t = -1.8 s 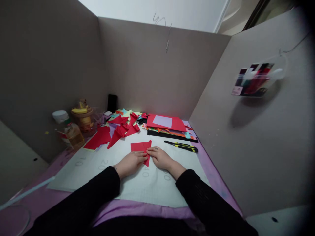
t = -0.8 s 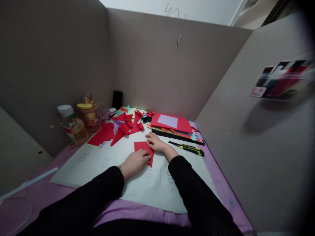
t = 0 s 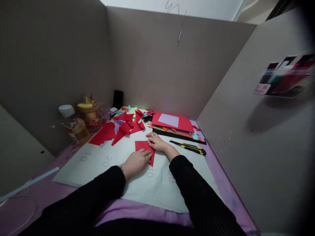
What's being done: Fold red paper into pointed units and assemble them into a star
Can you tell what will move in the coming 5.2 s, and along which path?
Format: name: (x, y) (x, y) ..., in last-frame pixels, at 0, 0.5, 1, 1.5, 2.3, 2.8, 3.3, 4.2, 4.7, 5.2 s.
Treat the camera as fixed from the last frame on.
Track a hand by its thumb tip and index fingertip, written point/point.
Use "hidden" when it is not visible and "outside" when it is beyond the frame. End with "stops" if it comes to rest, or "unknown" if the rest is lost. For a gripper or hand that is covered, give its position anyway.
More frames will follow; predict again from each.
left hand: (150, 160)/(153, 155) (150, 160)/(152, 157) (150, 161)/(152, 157) (149, 160)/(152, 156) (152, 176)/(153, 173) (130, 155)/(137, 150) unknown
right hand: (149, 144)/(149, 146) (153, 143)/(149, 143) (160, 159)/(152, 159) (160, 145)/(154, 139) (155, 149)/(146, 145) (160, 154)/(150, 150) (156, 159)/(148, 157) (155, 164)/(150, 168) (156, 163)/(147, 164) (155, 163)/(148, 163)

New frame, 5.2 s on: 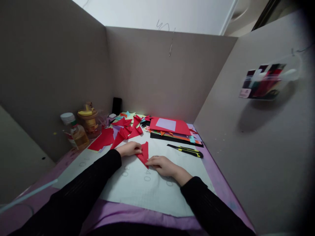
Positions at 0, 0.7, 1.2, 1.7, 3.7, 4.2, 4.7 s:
left hand: (142, 153)/(140, 153) (142, 154)/(141, 153) (142, 153)/(141, 153) (142, 153)/(141, 153) (137, 152)/(140, 149) (132, 160)/(134, 152) (143, 168)/(148, 159)
right hand: (153, 167)/(145, 167) (153, 168)/(147, 171) (153, 168)/(145, 170) (152, 169)/(146, 171) (152, 176)/(148, 175) unknown

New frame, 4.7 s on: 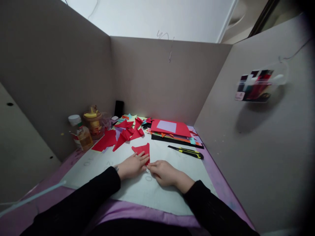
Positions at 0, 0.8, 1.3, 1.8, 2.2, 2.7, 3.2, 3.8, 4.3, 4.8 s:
folded red paper: (143, 151) (144, 153) (144, 153) (143, 154) (143, 153) (151, 142) (154, 143) (155, 143) (146, 140) (141, 139)
left hand: (145, 168)/(150, 159) (139, 161)/(142, 150) (138, 161)/(141, 160) (138, 160)/(141, 160) (137, 160)/(141, 160) (149, 150)/(147, 148) (150, 152)/(149, 151) (148, 148)/(147, 150) (146, 147)/(144, 148) (146, 149)/(144, 146)
right hand: (155, 175)/(151, 176) (152, 173)/(145, 171) (154, 163)/(148, 159) (148, 149)/(151, 147) (148, 153)/(151, 151) (150, 150)/(153, 142) (148, 149)/(148, 146) (149, 149)/(149, 147) (149, 150)/(152, 149) (146, 154)/(144, 150)

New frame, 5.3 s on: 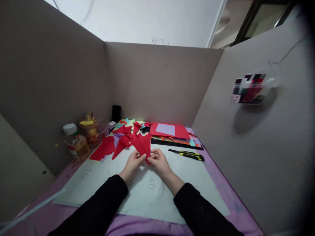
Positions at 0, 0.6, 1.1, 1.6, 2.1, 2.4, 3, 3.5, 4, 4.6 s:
folded red paper: (143, 146) (135, 142) (153, 147) (155, 146) (156, 146) (157, 145) (158, 146) (160, 144) (154, 147) (146, 156)
left hand: (148, 155)/(146, 151) (142, 150)/(137, 149) (144, 150)/(148, 154) (149, 157)/(146, 154) (148, 155)/(148, 155) (149, 157)/(150, 155) (150, 157)/(144, 158) (150, 159)/(148, 157) (149, 157)/(147, 160) (132, 144)/(132, 147)
right hand: (148, 158)/(151, 154) (145, 162)/(148, 164) (152, 153)/(153, 154) (153, 152)/(154, 153) (154, 151)/(155, 153) (154, 151)/(155, 152) (150, 154)/(154, 160) (153, 151)/(157, 156) (148, 156)/(150, 160) (146, 167)/(148, 168)

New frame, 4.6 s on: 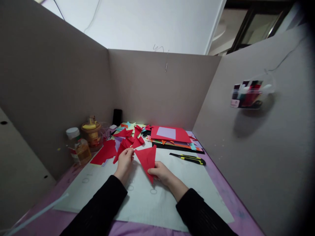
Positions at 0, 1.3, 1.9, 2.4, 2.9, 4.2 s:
folded red paper: (147, 160) (149, 162) (139, 148) (143, 151) (146, 157) (144, 147)
left hand: (133, 148)/(134, 151) (154, 164)/(153, 156) (143, 153)/(141, 151) (147, 156)/(146, 153) (151, 162)/(149, 155) (127, 144)/(126, 141)
right hand: (148, 171)/(150, 172) (161, 150)/(164, 157) (142, 166)/(147, 174) (148, 162)/(152, 166) (151, 159)/(154, 163) (149, 163)/(154, 166)

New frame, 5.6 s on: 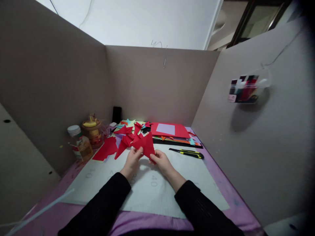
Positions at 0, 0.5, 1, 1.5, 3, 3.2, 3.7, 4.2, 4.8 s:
folded red paper: (146, 145) (149, 167) (150, 162) (150, 153) (154, 147) (154, 146) (154, 146) (147, 156) (146, 155)
left hand: (142, 147)/(143, 147) (144, 156)/(145, 151) (147, 163)/(150, 157) (145, 156)/(148, 152) (145, 155)/(143, 154) (145, 155)/(142, 155) (147, 153)/(142, 156) (149, 155)/(146, 147) (149, 153)/(146, 151)
right hand: (150, 154)/(152, 158) (158, 159)/(158, 156) (157, 154)/(156, 146) (155, 157)/(154, 156) (158, 153)/(159, 152) (159, 151)/(160, 151) (159, 148)/(161, 151) (151, 157)/(156, 151) (153, 153)/(153, 157)

